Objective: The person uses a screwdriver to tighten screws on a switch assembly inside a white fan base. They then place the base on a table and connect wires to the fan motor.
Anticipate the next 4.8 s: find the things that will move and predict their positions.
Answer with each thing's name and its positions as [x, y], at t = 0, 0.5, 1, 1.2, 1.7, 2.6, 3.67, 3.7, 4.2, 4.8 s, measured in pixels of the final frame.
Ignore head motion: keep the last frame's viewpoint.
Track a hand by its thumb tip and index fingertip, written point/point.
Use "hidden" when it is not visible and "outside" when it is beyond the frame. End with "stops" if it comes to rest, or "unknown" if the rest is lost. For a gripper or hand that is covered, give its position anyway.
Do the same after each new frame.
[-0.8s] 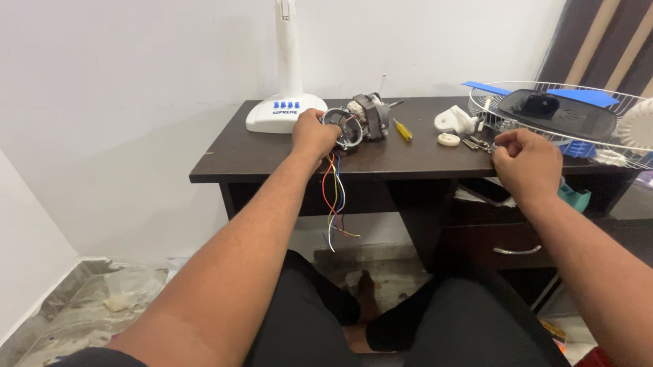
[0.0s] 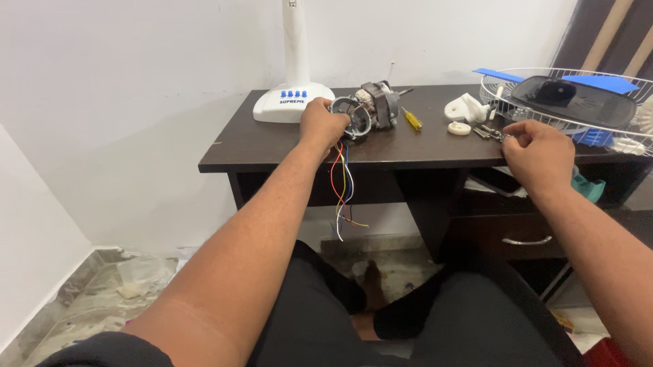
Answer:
small metal screw: hidden hidden hidden hidden hidden hidden hidden hidden [390, 78] [350, 120]
right hand: [510, 140]/[507, 132] [528, 138]/[526, 135] [516, 180]/[531, 157] [524, 174]/[535, 159] [554, 165]/[563, 154] [558, 152]/[555, 144] [595, 149]/[590, 147] [594, 150]/[591, 146] [397, 84]/[395, 81] [358, 123]/[356, 117]

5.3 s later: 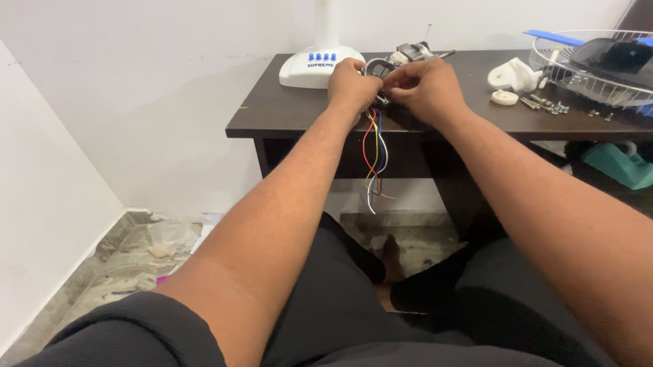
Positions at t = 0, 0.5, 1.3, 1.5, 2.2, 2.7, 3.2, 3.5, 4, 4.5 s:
left hand: [376, 84]/[363, 67] [378, 83]/[369, 70] [378, 84]/[377, 80] [378, 84]/[375, 82] stops

